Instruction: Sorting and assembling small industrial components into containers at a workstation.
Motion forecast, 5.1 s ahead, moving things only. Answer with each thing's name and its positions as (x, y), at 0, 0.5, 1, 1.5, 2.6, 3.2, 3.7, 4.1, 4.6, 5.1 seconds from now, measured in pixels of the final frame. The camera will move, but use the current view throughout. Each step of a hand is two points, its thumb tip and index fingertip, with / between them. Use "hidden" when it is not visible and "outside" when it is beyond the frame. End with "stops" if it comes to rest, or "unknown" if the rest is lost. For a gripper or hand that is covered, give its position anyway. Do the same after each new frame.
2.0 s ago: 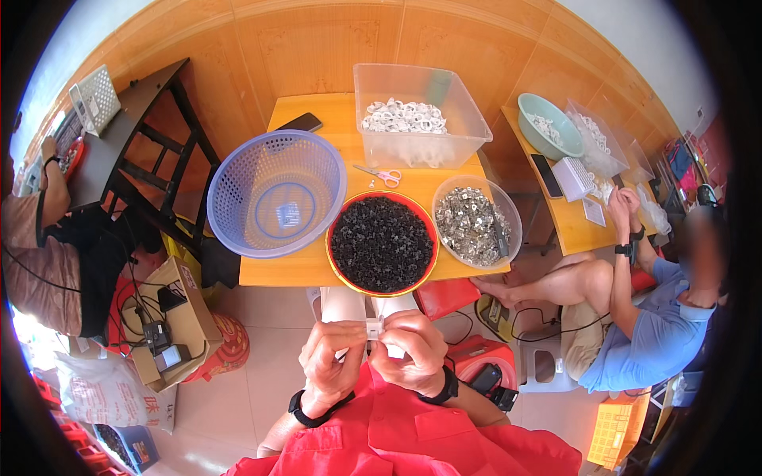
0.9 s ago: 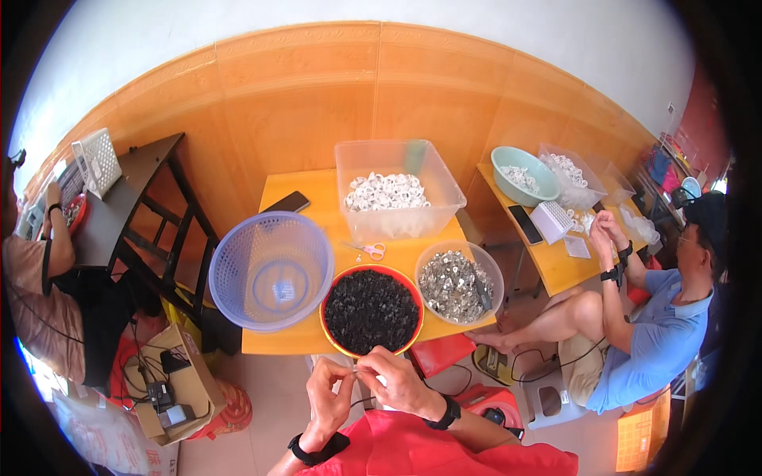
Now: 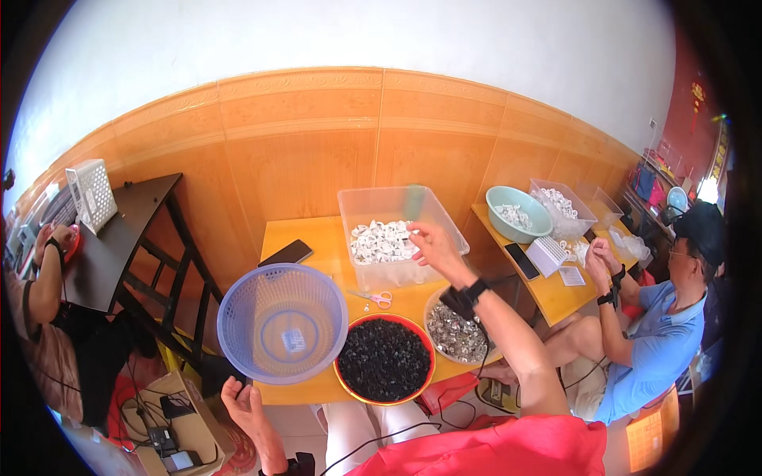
clear rectangular plastic bin: (396, 236) (396, 239) (390, 231) (350, 188) (281, 243) (275, 210) (386, 183) (397, 233) stops
purple plastic colander basket: (282, 324) (282, 324) (284, 319) (290, 310) stops
pile of white plastic rings: (382, 243) (382, 243) (390, 237) (350, 205) (292, 304) (295, 319) stops
left hand: (255, 391)/(235, 380) (252, 368)/(253, 361) (259, 373)/(255, 356) (268, 352)/(267, 339) (271, 344)/(265, 328) (273, 350)/(272, 331) (269, 347)/(270, 334) (260, 341)/(265, 338) (341, 390)/(334, 379) (350, 392)/(337, 377)
right hand: (410, 238)/(408, 235) (446, 236)/(455, 240) (444, 228)/(447, 232) (419, 185)/(422, 189) (374, 258)/(360, 232) (389, 235)/(372, 212) (449, 213)/(451, 208) (448, 235)/(451, 239) (460, 250)/(455, 251) (438, 375)/(432, 377)

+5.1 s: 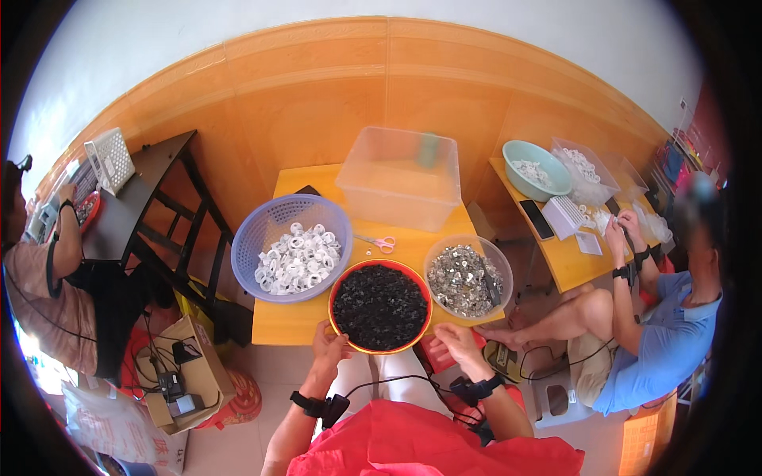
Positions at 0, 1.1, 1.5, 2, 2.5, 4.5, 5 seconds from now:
red bowl of black parts: (380, 307) (335, 356) (173, 289) (137, 256) (122, 268) (97, 230) (97, 230)
left hand: (347, 337)/(337, 321) (293, 397)/(295, 376) (155, 348)/(156, 337) (131, 303)/(132, 299) (125, 305)/(126, 305) (216, 329)/(222, 321) (300, 370)/(303, 362)
right hand: (437, 328)/(432, 331) (414, 377)/(397, 373) (398, 383)/(391, 379) (402, 386)/(405, 369) (429, 392)/(427, 390) (441, 390)/(441, 391) (442, 407)/(443, 405)

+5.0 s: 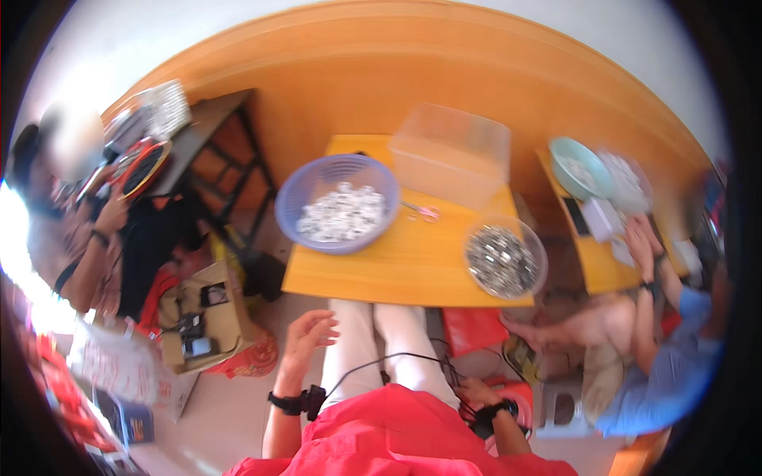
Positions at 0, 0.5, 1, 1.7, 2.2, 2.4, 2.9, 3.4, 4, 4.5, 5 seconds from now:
clear bowl of metal parts: (505, 257) (505, 257) (505, 257) (483, 279) (318, 264) (220, 236) (239, 258) (288, 280) (361, 307) (329, 296) (315, 289)
black screwdriver: (527, 264) (527, 264) (525, 263) (559, 270) (510, 253) stops
left hand: (326, 321)/(330, 315) (321, 317)/(326, 313) (450, 276)/(443, 269) (434, 286)/(437, 275) (276, 303)/(283, 288) (203, 290)/(209, 273) (212, 308)/(219, 288) (251, 328)/(255, 308) (314, 337)/(322, 316) (289, 339)/(296, 314) (277, 335)/(280, 311)
right hand: (454, 392)/(455, 390) (538, 302)/(539, 297) (521, 275)/(526, 269) (559, 286)/(556, 280) (514, 266)/(519, 257) stops

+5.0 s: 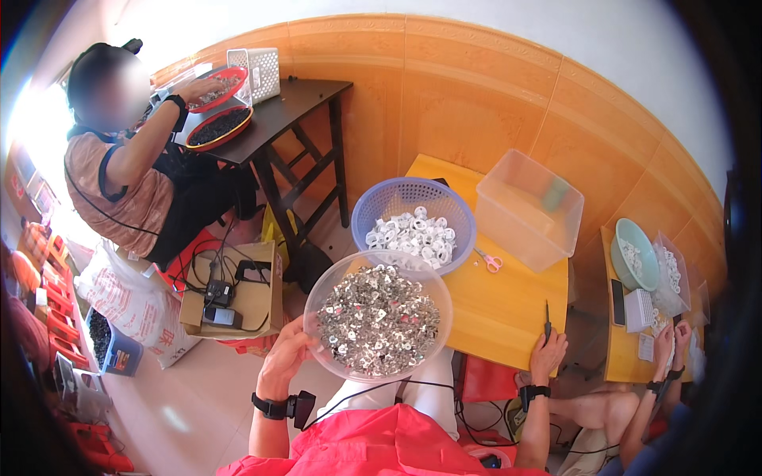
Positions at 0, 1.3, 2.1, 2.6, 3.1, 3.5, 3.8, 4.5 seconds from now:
clear bowl of metal parts: (379, 315) (302, 254) (269, 246) (278, 249) (265, 254) (251, 251) (254, 252) (258, 254)
left hand: (316, 340)/(324, 316) (257, 296)/(263, 275) (240, 270)/(250, 260) (277, 248)/(274, 230) (215, 276)/(226, 266) (201, 274)/(217, 259) stops

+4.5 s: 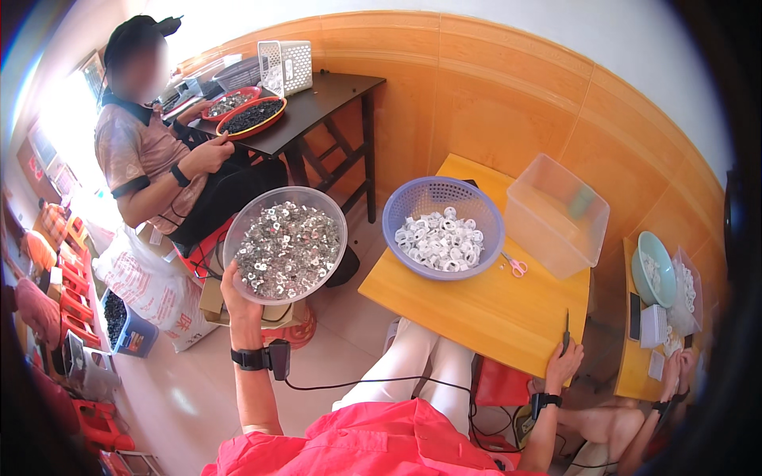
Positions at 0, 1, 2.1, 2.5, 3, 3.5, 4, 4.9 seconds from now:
clear bowl of metal parts: (286, 245) (254, 185) (211, 135) (243, 161) (243, 155) (253, 159) (259, 157) (220, 110)
left hand: (231, 261)/(250, 249) (207, 204)/(220, 186) (169, 156)/(174, 137) (206, 178)/(208, 157) (208, 170)/(208, 151) (217, 172)/(221, 155) (215, 166)/(221, 168) (197, 125)/(202, 112)

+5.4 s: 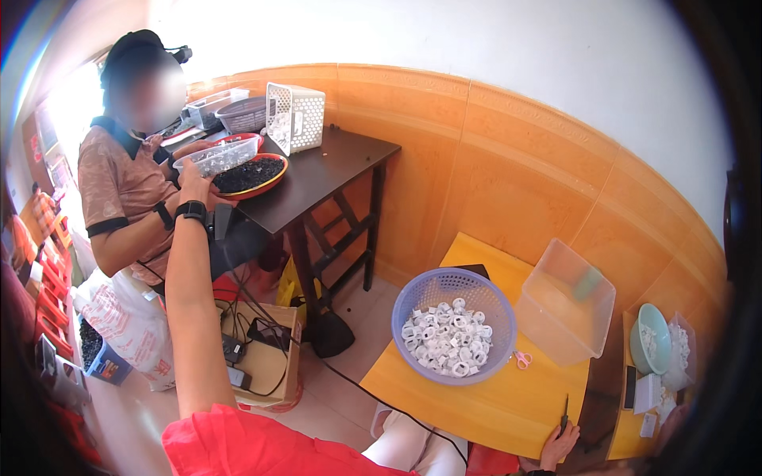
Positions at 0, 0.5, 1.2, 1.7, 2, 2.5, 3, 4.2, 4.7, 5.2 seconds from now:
clear bowl of metal parts: (217, 157) (211, 153) (222, 174) (216, 170) (208, 168) (208, 174) (241, 192) (243, 159) (283, 144) (283, 144)
black screwdriver: (564, 416) (564, 416) (563, 415) (563, 416) (567, 416) (566, 414) (566, 414) (568, 418) (598, 430) (598, 430)
left hand: (214, 152)/(209, 143) (184, 158)/(188, 155) (185, 171)/(199, 165) (178, 173)/(196, 170) (191, 182)/(182, 168) (175, 177)/(181, 170) (200, 188)/(212, 180) (198, 156)/(207, 153) (192, 139)/(203, 128) unknown
right hand: (561, 430)/(569, 424) (562, 428)/(570, 421) (558, 426)/(567, 420) (556, 427)/(572, 417) (563, 428)/(574, 419) (565, 428)/(571, 422) (569, 428)/(575, 422) (569, 432)/(574, 426) (643, 413)/(657, 397) unknown

